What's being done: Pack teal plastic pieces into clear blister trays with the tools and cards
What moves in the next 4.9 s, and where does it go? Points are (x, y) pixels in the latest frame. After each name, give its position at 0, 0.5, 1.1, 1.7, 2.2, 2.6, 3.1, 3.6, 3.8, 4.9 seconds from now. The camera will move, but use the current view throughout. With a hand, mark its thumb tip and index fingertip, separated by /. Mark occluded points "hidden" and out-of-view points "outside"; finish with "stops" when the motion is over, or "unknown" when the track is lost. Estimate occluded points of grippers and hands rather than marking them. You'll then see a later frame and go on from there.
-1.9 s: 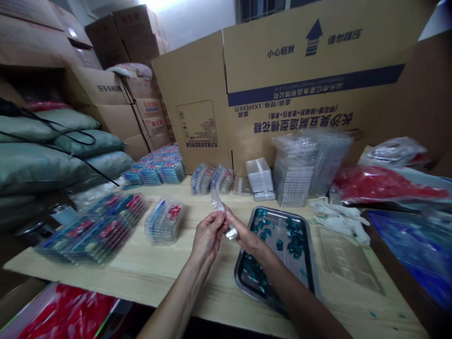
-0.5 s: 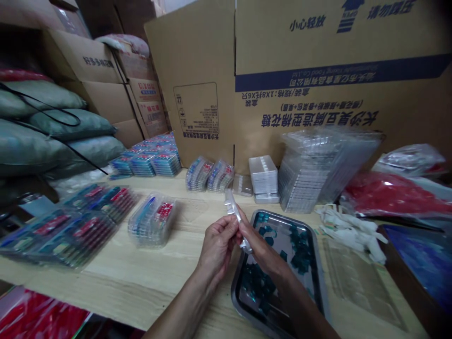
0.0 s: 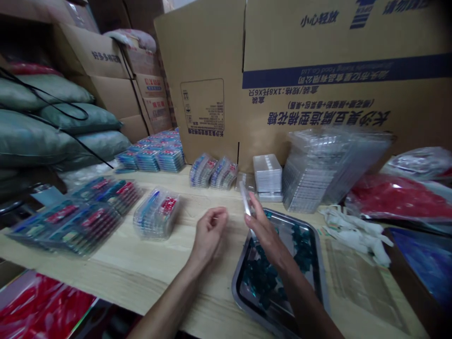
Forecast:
clear blister tray: (246, 202) (241, 214) (245, 205) (242, 215) (241, 212) (238, 213) (237, 213) (239, 214) (238, 214) hidden
clear blister tray: (246, 202) (239, 214) (215, 215) stops
clear blister tray: (246, 202) (243, 214) (247, 205) (243, 214) (202, 195) stops
clear blister tray: (246, 202) (243, 214) (247, 205) (245, 215) (242, 212) (239, 213) (238, 213) (240, 214) (239, 214) (248, 208)
left hand: (229, 212)/(227, 212) (249, 215)/(248, 221) (237, 216)/(231, 209) (249, 211)/(248, 220) (243, 213)/(245, 218) (241, 215)/(239, 215) (241, 216)/(240, 217) (242, 218)/(241, 217) (241, 217)/(240, 217) (201, 222)/(196, 207)
right hand: (249, 215)/(251, 193) (244, 220)/(238, 200) (248, 216)/(247, 195) (245, 221)/(240, 199) (244, 220)/(240, 198) (243, 220)/(237, 198) (241, 222)/(238, 199) (242, 221)/(238, 198) (242, 223)/(238, 198) (257, 203)/(225, 201)

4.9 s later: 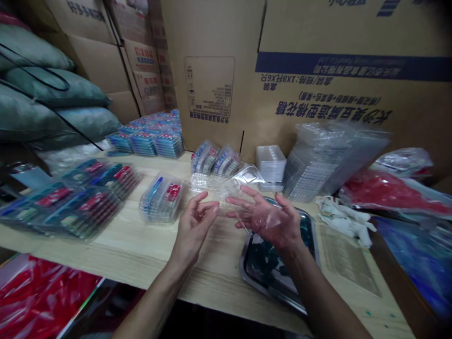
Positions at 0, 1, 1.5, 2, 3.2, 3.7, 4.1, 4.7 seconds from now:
clear blister tray: (249, 196) (222, 186) stops
teal plastic piece: hidden hidden hidden hidden (194, 226) (202, 225) (203, 222) (206, 216)
teal plastic piece: hidden hidden hidden hidden (240, 248) (202, 258) (210, 245) (193, 236)
left hand: (220, 208)/(210, 194) (245, 282)/(254, 262) (272, 216)/(273, 219) (266, 214)/(268, 216) (195, 224)/(197, 222) (202, 227)/(207, 225) (202, 225)/(208, 221) (194, 231)/(194, 228)
right hand: (275, 190)/(238, 188) (309, 270)/(307, 248) (307, 264)/(304, 243) (284, 217)/(278, 210) (246, 247)/(240, 242) (207, 263)/(200, 254) (212, 249)/(210, 240) (214, 273)/(203, 262)

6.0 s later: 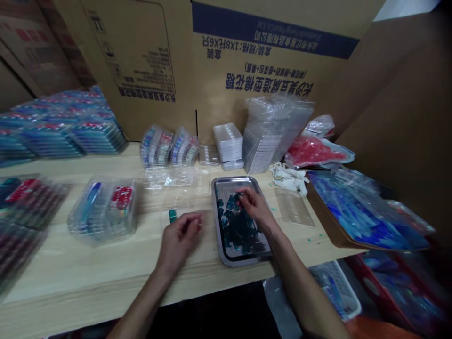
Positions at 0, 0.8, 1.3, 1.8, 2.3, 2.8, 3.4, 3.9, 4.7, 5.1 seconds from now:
teal plastic piece: hidden (215, 227) (170, 227) (176, 231) stops
teal plastic piece: hidden hidden (195, 253) (185, 251) (158, 235) (180, 236) stops
teal plastic piece: hidden hidden hidden hidden hidden hidden hidden (212, 221) (201, 230) (182, 235)
left hand: (201, 219)/(202, 215) (215, 230)/(211, 231) (167, 229)/(168, 224) (173, 234)/(179, 230) (163, 238)/(164, 230) (178, 241)/(185, 237) (176, 232)/(178, 228) (213, 223)/(211, 216) (199, 237)/(199, 233) (179, 234)/(178, 227)
right hand: (240, 196)/(235, 192) (227, 220)/(219, 214) (203, 252)/(192, 248) (191, 256)/(183, 245) (216, 231)/(211, 224) (262, 219)/(257, 216) (242, 206)/(244, 203) (217, 226)/(213, 222) (206, 234)/(198, 233) (195, 236)/(186, 223)

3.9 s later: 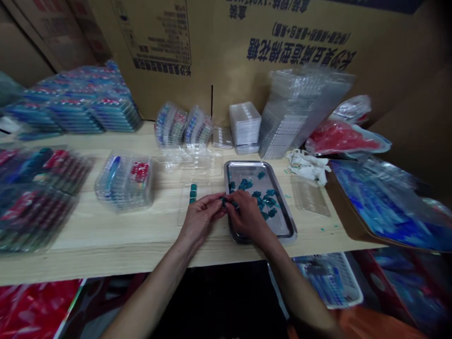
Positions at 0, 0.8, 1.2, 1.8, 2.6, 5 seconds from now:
teal plastic piece: (224, 200) (212, 208) (194, 210) (190, 221) (186, 228) (186, 228)
left hand: (225, 200)/(223, 195) (211, 213)/(210, 210) (192, 208)/(191, 202) (190, 223)/(196, 225) (140, 204)/(145, 195) (97, 178)/(101, 172)
right hand: (228, 205)/(225, 201) (218, 211)/(210, 210) (207, 212)/(199, 199) (212, 223)/(201, 220) (216, 229)/(200, 222) (252, 124)/(248, 115)

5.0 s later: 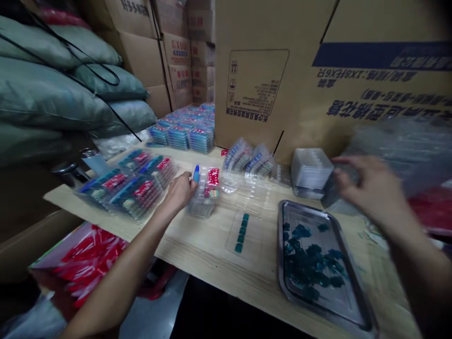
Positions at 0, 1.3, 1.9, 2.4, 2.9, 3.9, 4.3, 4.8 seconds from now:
blister tray with blue pen and red card: (206, 184) (199, 243) (208, 240) stops
small pale green packet: (213, 193) (209, 257) (212, 252) (213, 234) (213, 235) (218, 253) (214, 257) (215, 257)
left hand: (192, 182)/(192, 178) (187, 244)/(188, 237) (198, 244)/(203, 231) (214, 235)/(212, 224) (213, 237)/(210, 224) (212, 257)/(213, 264) (202, 259)/(211, 258) (206, 262)/(217, 255)
right hand: (337, 173)/(332, 164) (216, 265)/(213, 264) (217, 249)/(213, 252) (218, 240)/(211, 239) (217, 240)/(215, 235) (226, 251)/(221, 251) (220, 260)/(216, 258) (233, 265)/(218, 257)

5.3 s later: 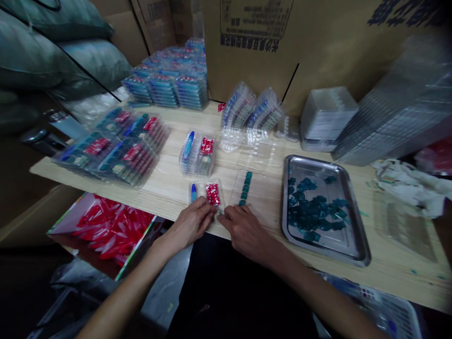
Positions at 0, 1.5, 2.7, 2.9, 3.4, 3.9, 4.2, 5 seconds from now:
clear blister tray: (249, 190) (249, 190) (254, 223) (259, 222) (211, 197) (207, 193) (208, 202) (110, 158)
teal plastic piece: (249, 174) (249, 174) (256, 202) (260, 203) (205, 177) (204, 177) (208, 182) hidden
teal plastic piece: (247, 181) (247, 181) (254, 210) (259, 210) (206, 187) (205, 184) (208, 191) hidden
teal plastic piece: (246, 188) (246, 188) (251, 219) (257, 219) (207, 196) (205, 191) (208, 201) hidden
teal plastic piece: (244, 196) (244, 196) (248, 228) (255, 227) (208, 205) (206, 200) (207, 211) hidden
teal plastic piece: (242, 202) (242, 202) (245, 237) (252, 237) (209, 216) (205, 208) (203, 221) hidden
blister tray with blue pen and red card: (207, 199) (207, 199) (207, 199) (207, 199) (207, 193) (204, 191) (205, 201) (108, 158)
small pale green packet: (217, 215) (218, 215) (220, 203) (220, 203) (220, 204) (219, 212) (218, 217) hidden
left hand: (211, 214)/(218, 214) (215, 222)/(221, 212) (211, 237)/(222, 228) (228, 241)/(237, 224) (197, 195)/(188, 182) (198, 195)/(197, 184) (194, 205)/(190, 189) (122, 174)/(110, 161)
right hand: (233, 228)/(220, 222) (239, 225)/(224, 218) (266, 251)/(259, 251) (283, 254)/(271, 255) (223, 174)/(216, 169) (221, 188)/(220, 173) (217, 191)/(223, 180) unknown

